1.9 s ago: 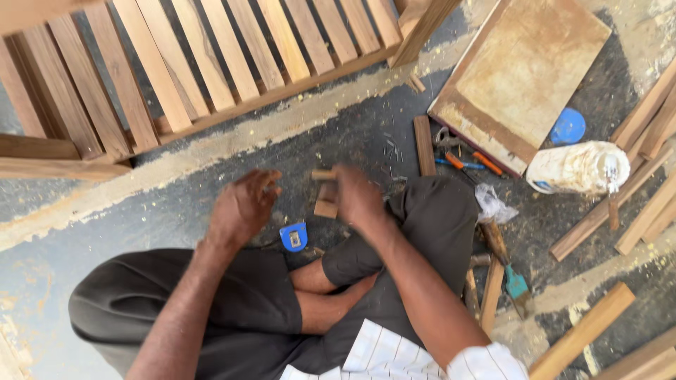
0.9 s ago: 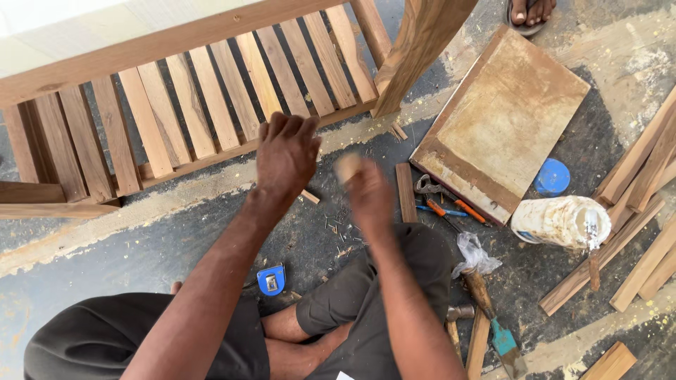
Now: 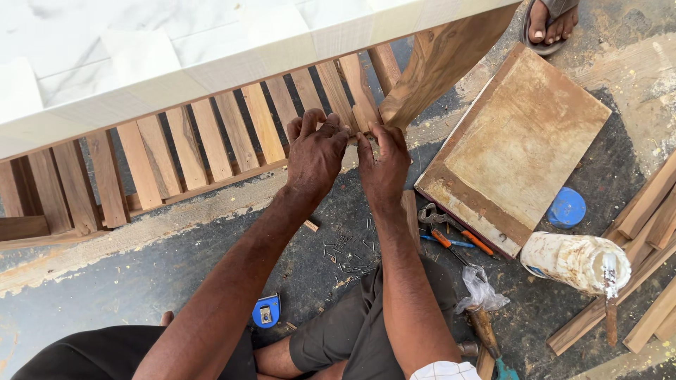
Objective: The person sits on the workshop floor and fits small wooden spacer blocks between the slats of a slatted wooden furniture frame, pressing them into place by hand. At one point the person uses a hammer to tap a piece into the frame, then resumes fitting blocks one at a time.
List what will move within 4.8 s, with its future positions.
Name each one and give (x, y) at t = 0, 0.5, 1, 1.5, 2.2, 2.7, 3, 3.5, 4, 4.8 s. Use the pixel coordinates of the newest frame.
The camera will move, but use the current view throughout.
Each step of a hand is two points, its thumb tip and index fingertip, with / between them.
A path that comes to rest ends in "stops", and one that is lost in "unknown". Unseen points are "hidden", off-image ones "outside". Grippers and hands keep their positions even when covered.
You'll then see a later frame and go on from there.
small wooden spacer block: (360, 119) (362, 119) (370, 119) (343, 130) (361, 125) (362, 122) (363, 122) (360, 130) (340, 127) (339, 126)
left hand: (347, 143)/(344, 132) (316, 130)/(343, 111) (326, 153)/(322, 133) (327, 148)/(324, 139) (324, 142)/(338, 129) (314, 137)/(341, 132) (310, 130)/(344, 131) (320, 122)/(343, 126) (305, 126)/(345, 117) (310, 132)/(345, 112)
right hand: (360, 136)/(371, 125) (359, 135)/(374, 122) (370, 134)/(378, 126) (341, 142)/(351, 139) (361, 138)/(372, 132) (361, 138)/(374, 132) (362, 151)/(355, 130) (360, 147)/(364, 138) (337, 142)/(342, 133) (341, 141)/(344, 133)

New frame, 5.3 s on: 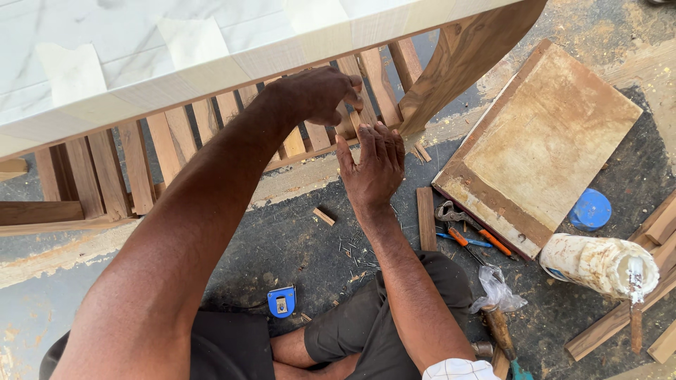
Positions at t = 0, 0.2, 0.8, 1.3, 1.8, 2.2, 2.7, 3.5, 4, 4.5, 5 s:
small wooden spacer block: (356, 122) (356, 123) (332, 130) (333, 124) (336, 123) (337, 124) (313, 141) (314, 137) (311, 137) (310, 136) (320, 131)
brown wooden slat: (343, 125) (343, 127) (346, 124) (342, 114) (341, 106) (342, 107) (342, 114) (342, 114) (337, 97) stops
greyish-brown wooden slat: (318, 135) (318, 135) (318, 135) (318, 135) (318, 135) (318, 135) (320, 129) (315, 119) (312, 113) (303, 103) (303, 103)
yellowish wooden slat: (294, 142) (294, 142) (294, 142) (294, 142) (294, 142) (294, 142) (294, 142) (294, 142) (294, 142) (294, 142) (293, 124)
left hand: (334, 122)/(362, 107) (341, 119)/(362, 110) (343, 124)/(363, 111) (313, 129)/(362, 107) (308, 129)/(363, 102) (314, 130)/(366, 105) (314, 131)/(365, 104) (327, 117)/(371, 97) (322, 58)/(311, 60) (277, 86)/(276, 67) (299, 109)/(302, 100)
right hand: (340, 138)/(359, 129) (347, 139)/(361, 128) (332, 141)/(336, 139) (331, 139)/(335, 130) (339, 146)/(339, 131) (338, 145)/(339, 132) (313, 157)/(313, 148) (313, 145)/(315, 144) (310, 146)/(313, 147) (309, 146)/(311, 145) (325, 152)/(324, 136)

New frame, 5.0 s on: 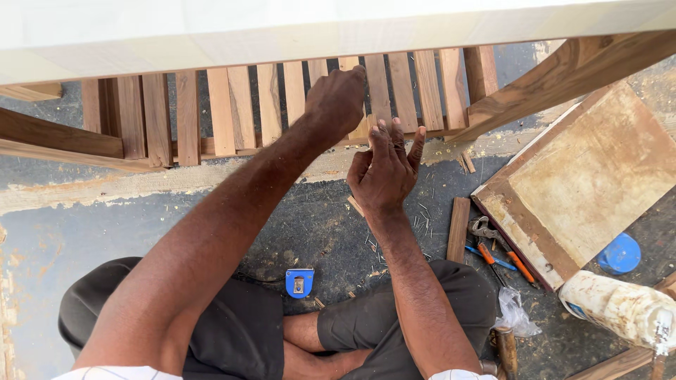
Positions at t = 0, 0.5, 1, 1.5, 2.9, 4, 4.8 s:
small wooden spacer block: (372, 123) (371, 124) (346, 128) (354, 127) (332, 125) (340, 122) (310, 125)
yellowish wooden slat: (356, 111) (356, 119) (356, 109) (354, 97) (351, 92) stops
tan wooden slat: (318, 72) (318, 72) (318, 72) (334, 115) hidden (322, 91) (322, 91)
left hand: (351, 96)/(355, 89) (359, 86)/(362, 67) (356, 86)/(365, 64) (330, 128)/(362, 85) (340, 112)/(346, 86) (310, 122)/(308, 132) (300, 113)/(315, 115)
right hand: (372, 145)/(374, 129) (368, 140)/(373, 130) (342, 142)/(348, 132) (354, 139)/(357, 132) (333, 134)/(333, 127) (340, 144)/(341, 126) (309, 138)/(312, 128)

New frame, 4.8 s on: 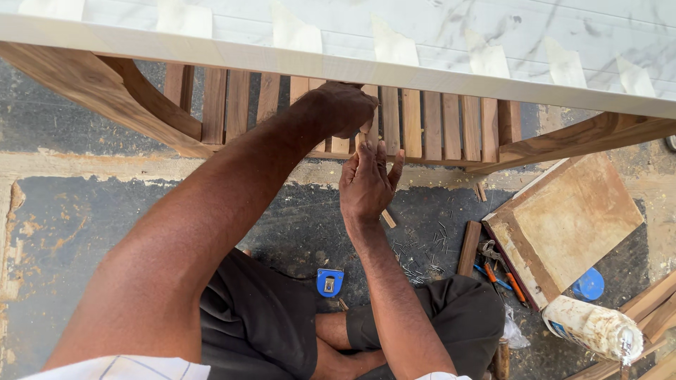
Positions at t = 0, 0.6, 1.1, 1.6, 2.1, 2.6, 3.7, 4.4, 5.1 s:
small wooden spacer block: (360, 141) (365, 139) (362, 139) (343, 142) (342, 142) (343, 137) (346, 136) (341, 138) (318, 147)
pale wooden slat: (370, 121) (368, 106) (366, 115) stops
pale wooden slat with dark streak: (340, 144) (351, 136) (349, 138) (346, 131) (342, 122) (337, 111) stops
pale grained wooden slat: (317, 84) (317, 84) (317, 84) (317, 84) (317, 84) (322, 97) (331, 98) (332, 101) (333, 131)
pinkish wooden slat: (299, 90) (299, 90) (299, 90) (299, 90) (299, 90) (299, 90) (299, 90) (299, 90) (295, 130)
left hand: (347, 129)/(359, 133) (335, 142)/(368, 130) (348, 132)/(363, 130) (349, 138)/(361, 132) (349, 140)/(364, 131) (320, 144)/(318, 120) (337, 155)/(339, 120) (316, 141)/(322, 140) (326, 139)/(333, 128)
right hand: (357, 153)/(362, 145) (360, 154)/(366, 142) (360, 153)/(364, 145) (342, 148)/(343, 133) (339, 147)/(342, 137) (343, 151)/(344, 139) (344, 154)/(346, 139) (342, 157)/(343, 142) (316, 161)/(321, 146)

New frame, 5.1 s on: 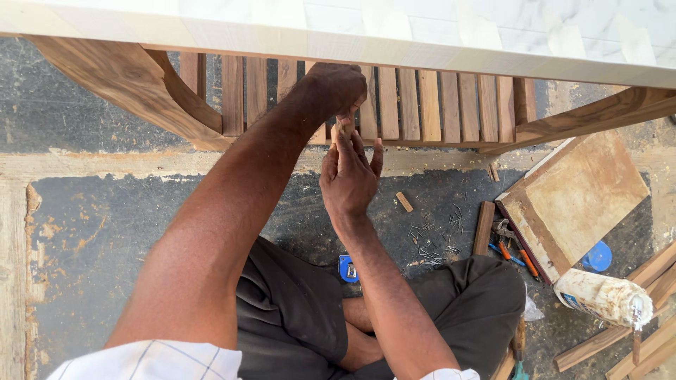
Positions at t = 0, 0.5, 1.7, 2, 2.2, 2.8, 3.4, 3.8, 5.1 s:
small wooden spacer block: (336, 133) (338, 125) (342, 121) (342, 123) (341, 122) (324, 122) (318, 122) (319, 121) (316, 117)
pale grained wooden slat: (346, 116) (348, 89) stops
pinkish wooden slat: (316, 116) (316, 102) (319, 93) (320, 95) (320, 99) (322, 98) (322, 96) (321, 94) (312, 82)
reddish-brown wooden slat: (286, 80) (286, 80) (282, 62) (283, 65) (283, 100) (287, 97) (284, 102) stops
left hand: (340, 124)/(346, 113) (308, 137)/(348, 112) (328, 144)/(330, 83) (327, 141)/(333, 87) (320, 117)/(332, 99) (333, 102)/(324, 101) (328, 103)/(335, 103) (304, 114)/(340, 101) (303, 115)/(341, 96)
right hand: (334, 147)/(339, 132) (333, 140)/(338, 127) (338, 141)/(342, 125) (338, 142)/(342, 124) (339, 141)/(342, 124) (319, 139)/(324, 123) (315, 136)/(321, 121) (313, 139)/(322, 122) (298, 140)/(319, 115)

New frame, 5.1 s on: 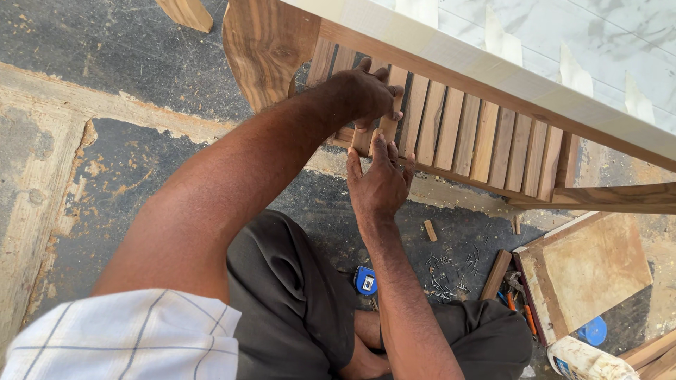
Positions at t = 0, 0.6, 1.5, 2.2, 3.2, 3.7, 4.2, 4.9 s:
small wooden spacer block: (376, 137) (353, 133) (350, 138) (373, 140) (348, 139) (348, 133) (349, 136) hidden
pinkish wooden slat: (392, 107) (388, 114) (387, 118) (388, 116) (385, 119) (384, 123) (388, 110) (385, 114)
reddish-brown wooden slat: (364, 121) hidden hidden (362, 125) hidden hidden (360, 101) (370, 92)
left hand: (360, 132)/(398, 124) (357, 140)/(393, 126) (363, 136)/(392, 127) (357, 132)/(392, 126) (355, 141)/(390, 127) (360, 133)/(390, 127) (366, 99)/(393, 90) (354, 131)/(362, 129)
right hand: (353, 154)/(378, 137) (339, 151)/(350, 132) (345, 154)/(352, 134) (360, 159)/(372, 141) (340, 151)/(347, 143) (335, 148)/(350, 131) (341, 147)/(358, 127) (339, 149)/(355, 124)

